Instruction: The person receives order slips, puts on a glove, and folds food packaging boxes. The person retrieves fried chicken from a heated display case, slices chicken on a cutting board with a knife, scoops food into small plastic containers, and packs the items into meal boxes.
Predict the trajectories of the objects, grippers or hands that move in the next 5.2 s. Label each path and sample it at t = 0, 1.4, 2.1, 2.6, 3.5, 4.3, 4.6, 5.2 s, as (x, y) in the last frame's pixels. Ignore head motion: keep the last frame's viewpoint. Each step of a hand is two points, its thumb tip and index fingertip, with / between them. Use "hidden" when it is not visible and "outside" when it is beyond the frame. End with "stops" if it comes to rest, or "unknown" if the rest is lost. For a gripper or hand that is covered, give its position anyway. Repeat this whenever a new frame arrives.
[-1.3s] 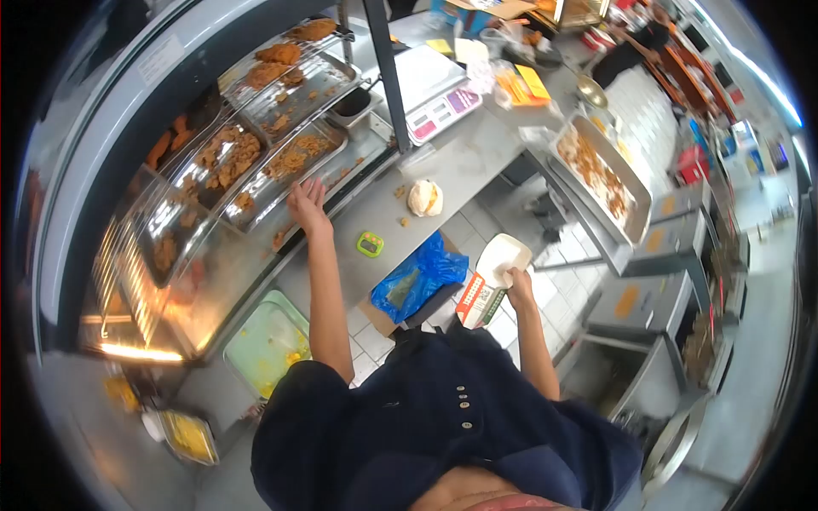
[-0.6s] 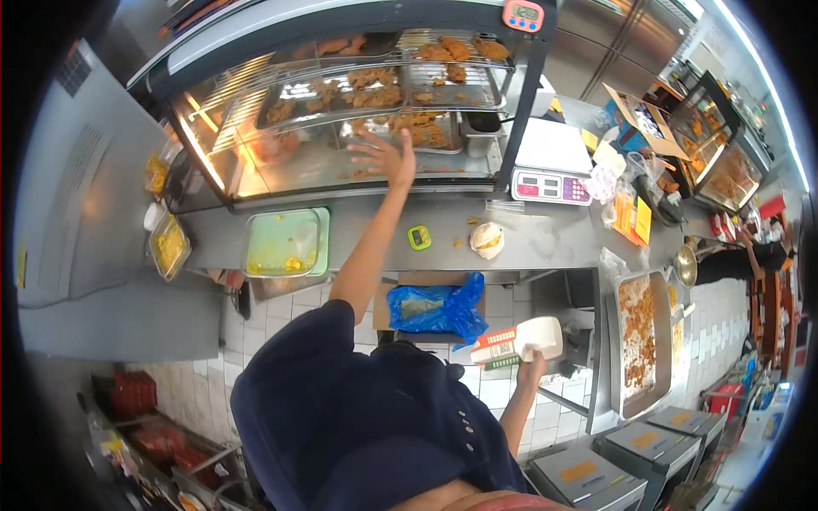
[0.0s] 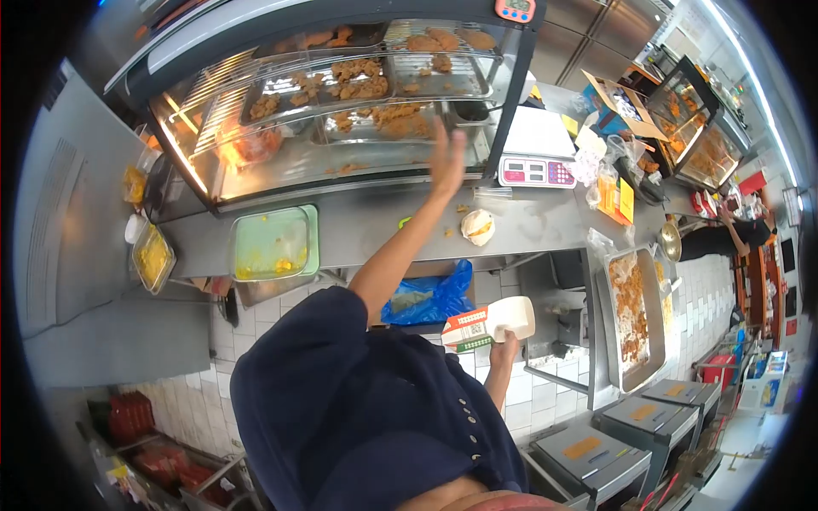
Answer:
open white paper box with orange and green lid: (489, 324) (538, 243) (636, 201) (638, 215) (645, 223) stops
left hand: (470, 137)/(439, 122) (550, 259)/(552, 259) (657, 230)/(654, 225) (670, 225)/(665, 221) (704, 339)/(695, 346) (716, 236)/(710, 238) (706, 195)/(695, 191) (720, 205)/(714, 204)
right hand: (506, 330)/(508, 322) (560, 391)/(557, 379) (612, 432)/(605, 431) (651, 410)/(646, 409) (691, 370)/(688, 372) (714, 288)/(710, 290) (717, 226)/(712, 224) (722, 210)/(718, 211)

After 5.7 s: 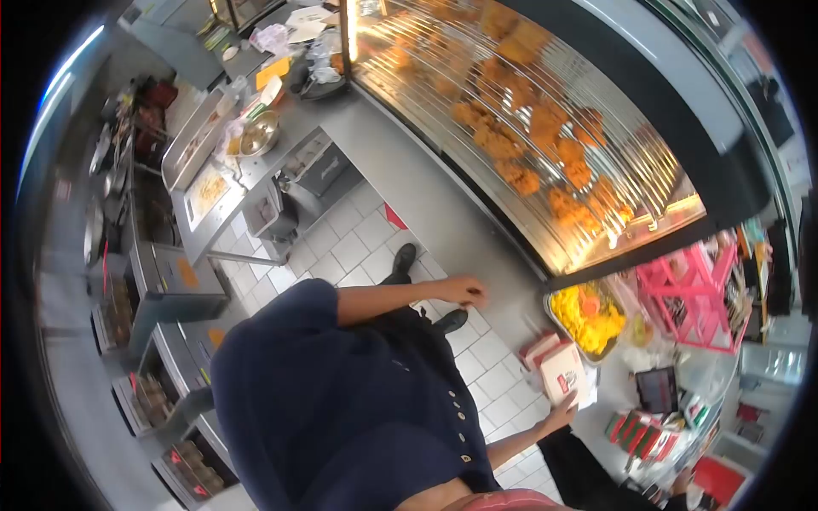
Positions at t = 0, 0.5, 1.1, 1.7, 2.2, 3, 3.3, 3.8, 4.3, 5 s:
left hand: (485, 303)/(475, 306) (305, 65)/(306, 65) (322, 37)/(319, 41) (258, 57)/(256, 55) (281, 47)/(280, 47) (317, 223)/(354, 198) (309, 346)/(337, 359) (338, 447)/(346, 448) outside outside
right hand: (574, 393)/(576, 394) (464, 220)/(459, 220) (333, 113)/(337, 118) (315, 42)/(316, 43) (282, 54)/(291, 52) (331, 237)/(332, 235) (301, 357)/(298, 359) (319, 453)/(318, 450) outside outside

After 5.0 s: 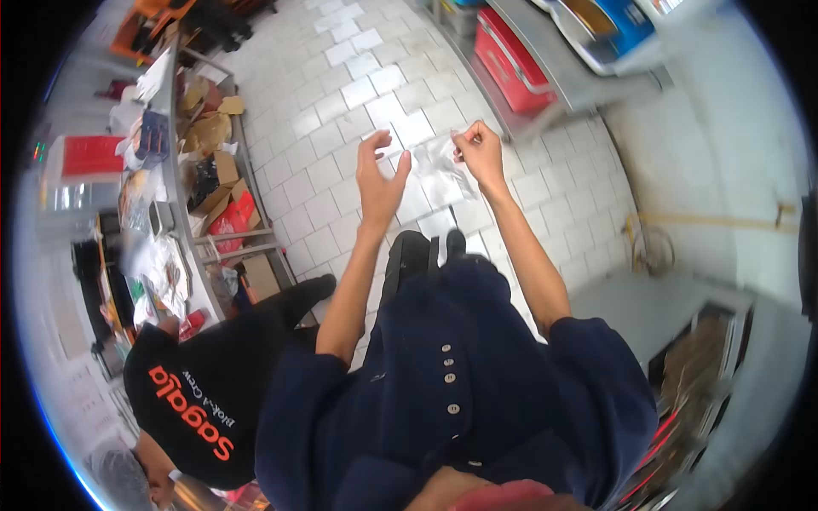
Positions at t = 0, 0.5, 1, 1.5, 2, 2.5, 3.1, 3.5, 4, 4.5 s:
left hand: (401, 153)/(386, 133) (353, 14)/(347, 15) outside outside outside outside outside outside outside outside
right hand: (451, 136)/(463, 143) outside outside outside outside outside outside outside outside outside

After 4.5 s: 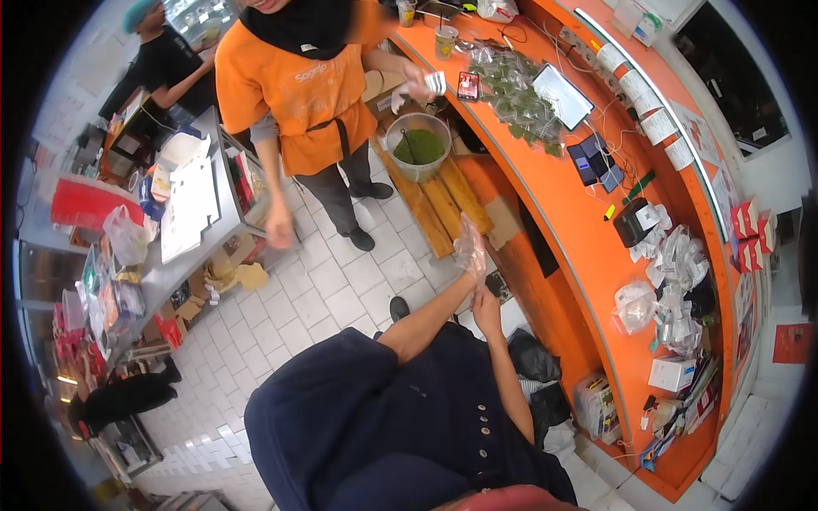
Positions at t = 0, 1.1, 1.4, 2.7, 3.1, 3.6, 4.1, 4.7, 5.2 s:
left hand: (461, 227)/(463, 228) (423, 261)/(400, 260) (403, 293)/(417, 293) (321, 406)/(322, 405) (301, 399)/(302, 400) (285, 346)/(276, 345) (291, 349)/(279, 350) (290, 340)/(277, 343) (289, 342)/(276, 344)
right hand: (481, 288)/(478, 295) (437, 307)/(436, 299) (438, 340)/(435, 337) (376, 381)/(380, 375) (422, 301)/(431, 293) (413, 244)/(437, 231) (448, 226)/(471, 221) (369, 264)/(368, 264) (355, 316)/(357, 311)

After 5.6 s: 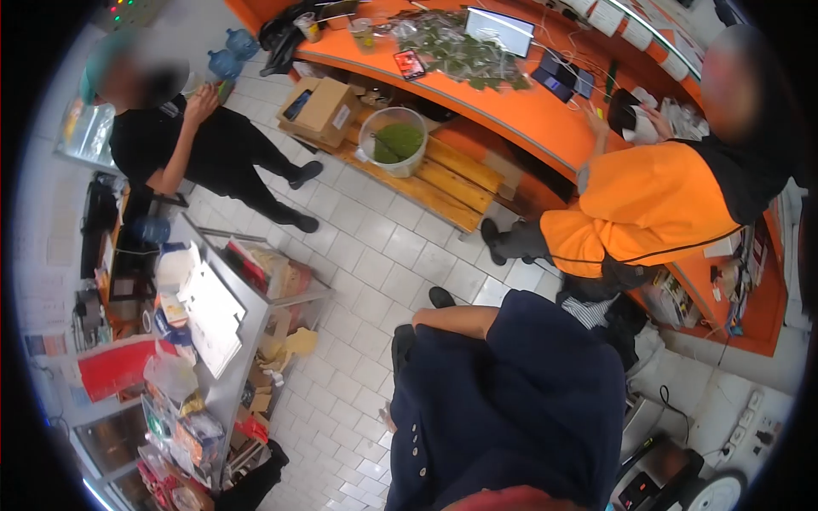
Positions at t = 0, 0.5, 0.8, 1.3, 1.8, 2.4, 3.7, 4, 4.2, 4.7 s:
long printed order slip: hidden (526, 162) (526, 162) (396, 329) outside outside outside outside outside outside
right hand: (422, 336)/(426, 333) (430, 246)/(442, 220) (440, 296)/(439, 260) (354, 393)/(359, 373) outside outside outside outside outside outside

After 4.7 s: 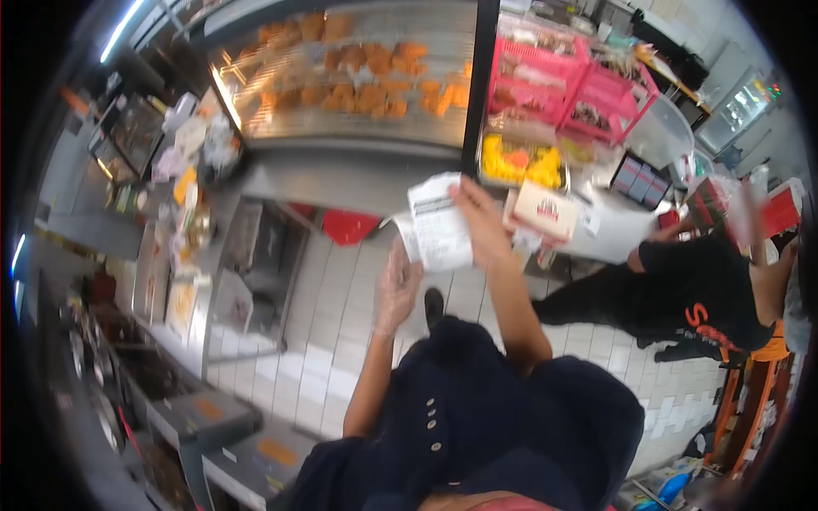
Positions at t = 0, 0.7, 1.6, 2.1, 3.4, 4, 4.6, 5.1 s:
long printed order slip: (441, 222) (381, 25) outside outside hidden hidden hidden hidden
short printed order slip: (404, 235) (345, 87) (317, 66) (305, 20) outside hidden hidden hidden
clear plastic sheet: hidden hidden hidden hidden hidden hidden (189, 152) (154, 178)
left hand: (418, 264)/(403, 236) (339, 98)/(340, 97) (301, 83)/(305, 77) (297, 45)/(300, 30) (264, 82)/(270, 73) (186, 171)/(189, 174) (187, 148)/(188, 148) (152, 185)/(147, 184)
right hand: (453, 188)/(442, 185) outside outside outside outside (234, 6)/outside (184, 130)/(177, 121) (185, 134)/(178, 131)

